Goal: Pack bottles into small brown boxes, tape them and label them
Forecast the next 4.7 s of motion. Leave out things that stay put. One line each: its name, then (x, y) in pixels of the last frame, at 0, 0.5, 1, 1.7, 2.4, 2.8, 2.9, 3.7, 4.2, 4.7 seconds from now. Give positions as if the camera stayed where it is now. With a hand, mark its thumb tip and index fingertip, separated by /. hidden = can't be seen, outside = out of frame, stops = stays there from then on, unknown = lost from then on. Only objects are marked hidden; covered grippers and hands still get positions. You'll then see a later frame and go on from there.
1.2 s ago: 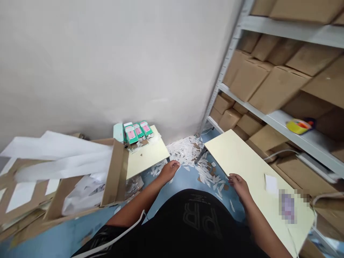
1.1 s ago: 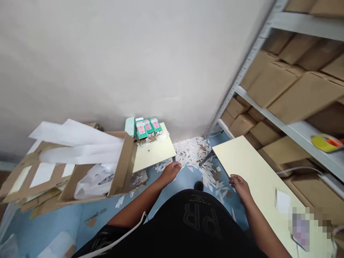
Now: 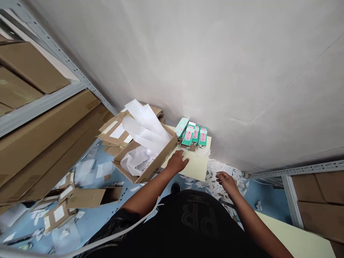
green and pink product box: (188, 135) (188, 132) (191, 138) (197, 150) (240, 200) outside outside outside outside outside
left hand: (188, 159)/(184, 152) (193, 144)/(185, 133) unknown
right hand: (218, 173)/(216, 175) (218, 172)/(216, 174) (217, 164)/(216, 165) (202, 139)/(197, 140) (256, 200)/(249, 191) outside outside outside outside outside

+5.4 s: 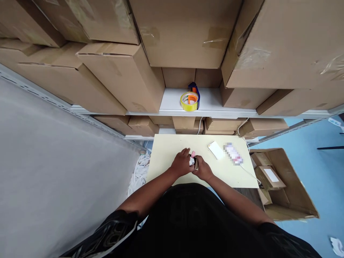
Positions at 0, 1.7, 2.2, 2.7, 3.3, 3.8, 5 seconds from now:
green and pink product box: (193, 164) (184, 166) (184, 166) (184, 166) (184, 166) (184, 166) (187, 163)
pink bottle: (192, 159) (181, 156) (189, 152) (190, 154) (178, 162) hidden (188, 155)
left hand: (192, 167)/(192, 158) (174, 149)/(174, 137) (191, 151)/(188, 141) (195, 154)/(188, 147) (183, 169)/(178, 154) unknown
right hand: (192, 170)/(194, 158) (191, 165)/(183, 155) (197, 168)/(191, 158) (196, 174)/(199, 157) (179, 180)/(186, 166) (192, 171)/(192, 155) (186, 153)/(194, 143)

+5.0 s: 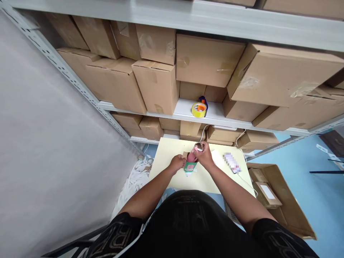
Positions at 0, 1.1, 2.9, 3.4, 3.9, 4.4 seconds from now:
green and pink product box: (190, 166) (193, 165) (170, 144) stops
left hand: (186, 159)/(185, 161) (189, 166)/(193, 163) (166, 150)/(166, 140) (166, 160)/(164, 155) (183, 173)/(183, 170) (171, 182)/(173, 179)
right hand: (192, 150)/(200, 143) (196, 171)/(197, 159) (170, 149)/(173, 140) (185, 161)/(185, 155) (208, 112)/(211, 108) (204, 112)/(208, 112)

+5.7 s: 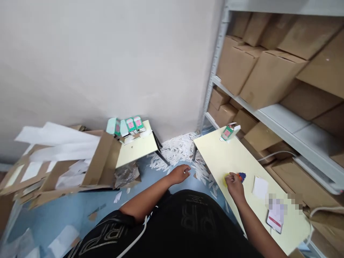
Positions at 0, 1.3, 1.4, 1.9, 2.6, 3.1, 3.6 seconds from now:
small brown cardboard box: (29, 171) (29, 171) (29, 171) (19, 174) outside outside outside
white foam wrap strip: (63, 153) (63, 153) (63, 153) (63, 153) (63, 153) (77, 159) (107, 152)
left hand: (189, 174)/(191, 171) (29, 195)/(39, 190) (25, 196)/(23, 188) (22, 189)/(28, 177) outside outside outside
right hand: (227, 177)/(228, 174) (102, 167)/(108, 166) (91, 166)/(98, 165) (63, 186)/(70, 185) (16, 201)/(41, 186) outside/(2, 191) (66, 173)/(80, 168)

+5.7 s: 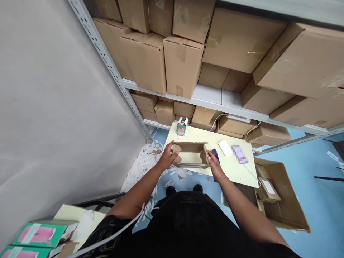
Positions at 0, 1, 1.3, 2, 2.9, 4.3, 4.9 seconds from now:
tape dispenser with yellow tape: (214, 156) (214, 156) (214, 156) (212, 159) (191, 148) (191, 148) (194, 148)
left hand: (179, 152)/(175, 141) (179, 147)/(179, 149) (184, 151)/(183, 148) (184, 151)/(186, 150) (182, 142)/(185, 145) (175, 149)/(173, 148) (187, 157)/(186, 145)
right hand: (208, 157)/(205, 151) (203, 154)/(204, 145) (201, 155)/(203, 147) (215, 159)/(217, 159) (196, 151)/(194, 146) (195, 150)/(194, 146) (200, 150)/(195, 142)

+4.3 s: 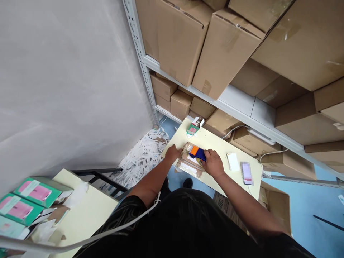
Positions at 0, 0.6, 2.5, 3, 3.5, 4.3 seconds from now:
tape dispenser with yellow tape: (197, 153) (202, 154) (220, 172) stops
small brown cardboard box: (190, 163) (195, 161) (197, 160) (196, 164) (198, 167) (169, 226)
left hand: (181, 148)/(178, 147) (191, 162)/(194, 149) (180, 156)/(181, 157) (185, 159)/(186, 154) (185, 177)/(182, 164) outside/(142, 245)
right hand: (202, 159)/(202, 153) (207, 160)/(204, 149) (216, 171)/(209, 169) (216, 163)/(207, 166) (212, 177)/(210, 170) (180, 219)/(178, 200)

